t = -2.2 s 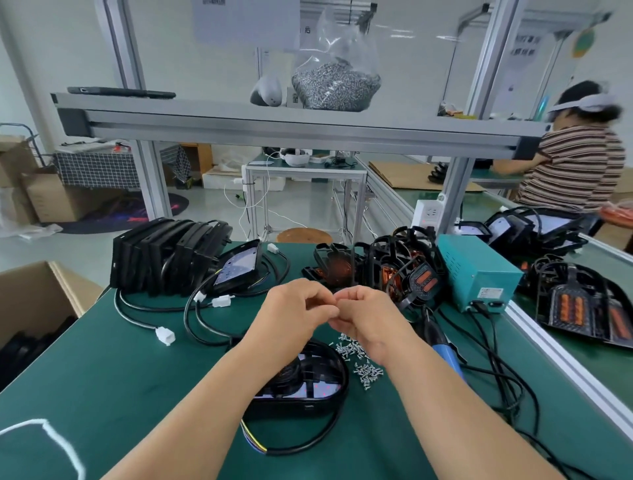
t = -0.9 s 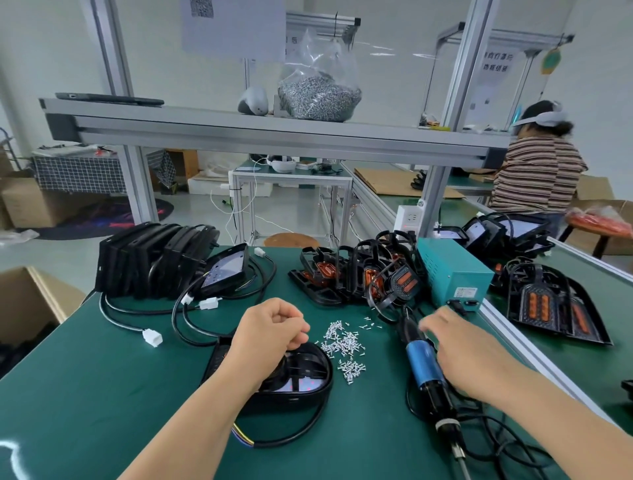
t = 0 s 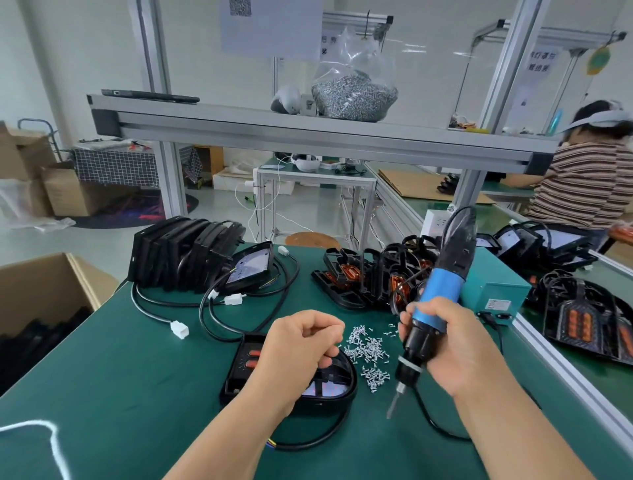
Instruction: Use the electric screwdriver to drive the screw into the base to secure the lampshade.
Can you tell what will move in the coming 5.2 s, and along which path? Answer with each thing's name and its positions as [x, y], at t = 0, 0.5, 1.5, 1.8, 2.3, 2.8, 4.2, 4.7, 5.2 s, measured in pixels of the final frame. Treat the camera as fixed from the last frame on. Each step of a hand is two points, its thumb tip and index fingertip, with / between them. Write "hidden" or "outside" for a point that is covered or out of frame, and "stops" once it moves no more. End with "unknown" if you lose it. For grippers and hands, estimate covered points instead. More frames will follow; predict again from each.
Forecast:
blue and black electric screwdriver: [439, 295] [447, 250] [427, 228] [413, 238] [356, 266] [345, 272] [330, 279] [453, 276] [497, 291]
small silver screw: hidden [331, 331] [334, 317] [332, 332] [318, 348] hidden hidden hidden hidden
left hand: [337, 328]/[344, 330] [329, 327]/[335, 325] [324, 311]/[340, 330] [299, 324]/[288, 338] [294, 333]/[294, 348] [297, 331]/[290, 348] [298, 333]/[293, 348] [368, 346]/[366, 346] [383, 356]/[377, 350]
right hand: [406, 306]/[411, 300] [414, 234]/[420, 234] [384, 220]/[406, 201] [373, 236]/[393, 212] [324, 266]/[334, 250] [315, 272]/[325, 261] [299, 280]/[316, 282] [420, 265]/[439, 259] [453, 277]/[479, 271]

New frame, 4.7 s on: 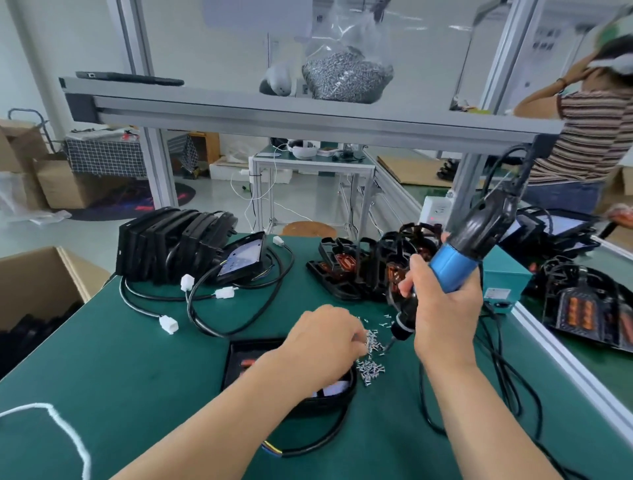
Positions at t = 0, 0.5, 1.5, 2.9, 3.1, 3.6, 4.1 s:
blue and black electric screwdriver: [451, 267] [494, 283] [495, 278] [487, 222] [487, 223] [492, 218] [487, 216]
left hand: [362, 340]/[361, 339] [379, 348]/[374, 342] [369, 321]/[365, 320] [353, 304]/[362, 320] [358, 307]/[366, 324] [354, 313]/[361, 320] [347, 310]/[354, 318]
right hand: [416, 256]/[436, 250] [451, 268]/[479, 262] [454, 261]/[482, 256] [443, 202]/[458, 193] [438, 205]/[462, 188] [440, 201]/[464, 186] [432, 201]/[456, 183]

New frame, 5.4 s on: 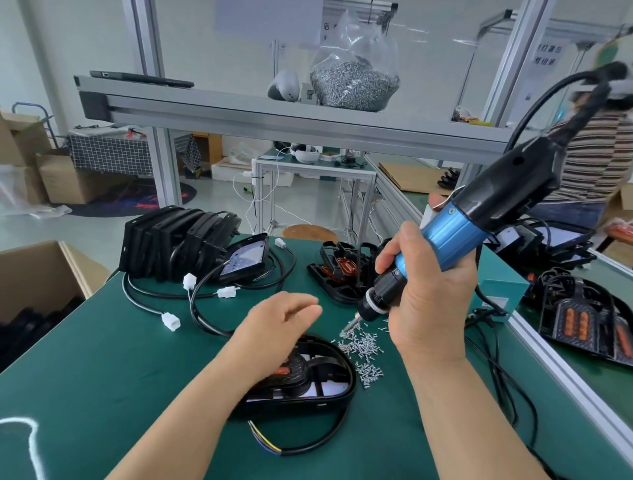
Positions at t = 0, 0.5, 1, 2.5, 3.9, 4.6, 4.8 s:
blue and black electric screwdriver: [450, 236] [369, 282] [354, 302] [364, 299] [482, 291] [508, 245] [496, 238]
left hand: [317, 306]/[323, 304] [304, 332]/[304, 321] [276, 337]/[291, 333] [279, 334]/[291, 334] [376, 343]/[372, 349] [363, 304]/[362, 313] [361, 305]/[359, 315]
right hand: [402, 224]/[425, 198] [327, 284]/[341, 264] [314, 303]/[327, 290] [321, 296]/[337, 287] [441, 273]/[466, 268] [466, 225]/[498, 208] [459, 217]/[484, 203]

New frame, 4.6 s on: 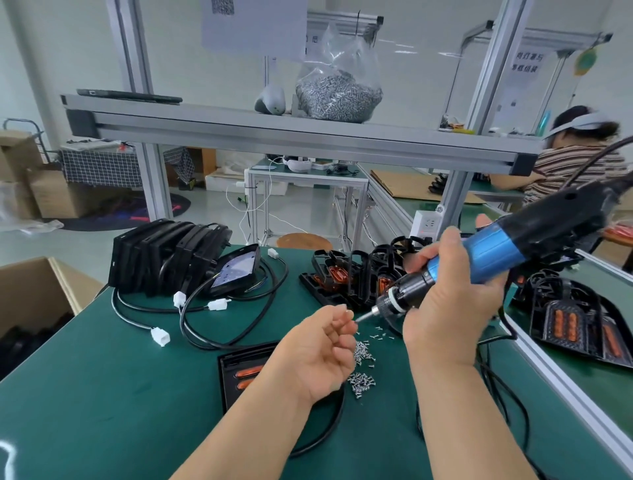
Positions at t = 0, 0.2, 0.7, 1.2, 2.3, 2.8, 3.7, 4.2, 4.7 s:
blue and black electric screwdriver: [487, 251] [476, 245] [469, 237] [464, 235] [352, 259] [287, 270] [235, 296] [245, 297] [279, 303]
black lamp assembly with orange strips and cable: [281, 376] [281, 376] [281, 376] [281, 376] [296, 387] [296, 390] [292, 393] [297, 394] [274, 418]
small silver screw: [355, 321] [350, 316] [345, 313] [344, 313] [258, 352] hidden hidden hidden hidden
left hand: [352, 312]/[350, 322] [350, 314]/[347, 324] [349, 318]/[351, 325] [341, 305]/[355, 323] [244, 331]/[227, 366] [242, 331]/[232, 366] [236, 348]/[221, 373] [241, 344]/[229, 372] [260, 330]/[242, 363]
right hand: [446, 232]/[476, 215] [438, 225]/[464, 210] [430, 218]/[460, 199] [423, 216]/[452, 198] [315, 249]/[340, 227] [250, 265]/[259, 252] [192, 297]/[206, 289] [201, 298]/[217, 287] [240, 304]/[257, 300]

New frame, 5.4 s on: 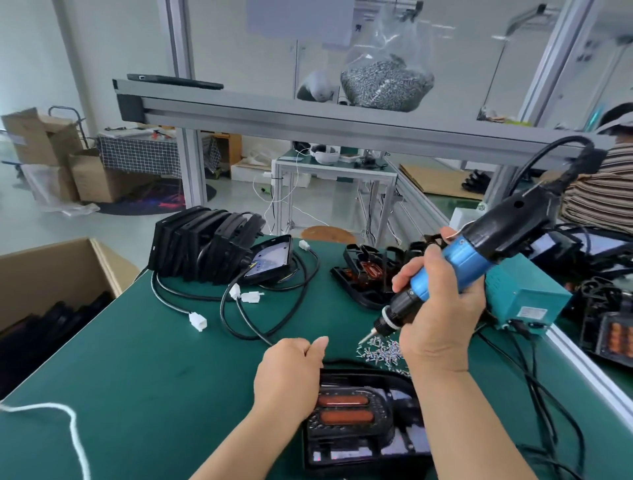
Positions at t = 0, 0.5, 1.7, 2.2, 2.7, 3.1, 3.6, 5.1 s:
blue and black electric screwdriver: [461, 262] [487, 270] [538, 293] [530, 292] [520, 290] [512, 290] [433, 321] [365, 368]
black lamp assembly with orange strips and cable: [369, 416] [388, 410] [388, 410] [388, 410] [388, 410] [388, 410] [383, 409] [379, 428]
small silver screw: hidden hidden [361, 365] [362, 360] [359, 362] [357, 362] [361, 437] hidden
left hand: [321, 332]/[311, 369] [358, 336]/[351, 337] [353, 369]/[363, 360] [352, 359]/[366, 373] [352, 358]/[367, 377] [349, 354]/[366, 370] [342, 362]/[343, 375] [330, 373]/[332, 381]
right hand: [430, 249]/[440, 229] [457, 255]/[463, 241] [493, 270]/[484, 263] unknown

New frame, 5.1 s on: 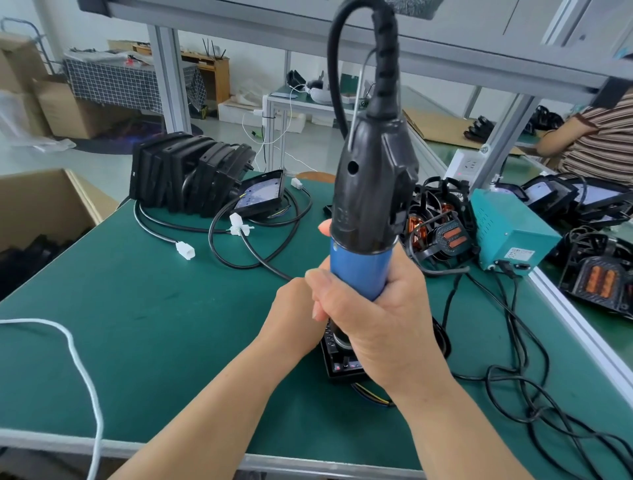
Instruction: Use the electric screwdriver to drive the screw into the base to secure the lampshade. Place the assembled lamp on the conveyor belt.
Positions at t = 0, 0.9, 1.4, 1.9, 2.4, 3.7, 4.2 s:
blue and black electric screwdriver: [360, 269] [494, 231] [437, 295] [448, 302] [452, 292] [488, 291] [488, 291]
black lamp assembly with orange strips and cable: [364, 348] [370, 324] [306, 267] [313, 273] [326, 256] [391, 283] [431, 364]
left hand: [319, 302]/[321, 307] [319, 289]/[316, 297] [262, 253]/[275, 259] [267, 256]/[278, 261] [272, 245]/[285, 247] [305, 251]/[326, 292] [244, 236]/[255, 236]
right hand: [306, 280]/[309, 244] [496, 213]/[469, 227] [431, 303]/[441, 272] [432, 306]/[462, 279] [410, 275]/[423, 263] [407, 280]/[393, 267] [455, 359]/[409, 318]

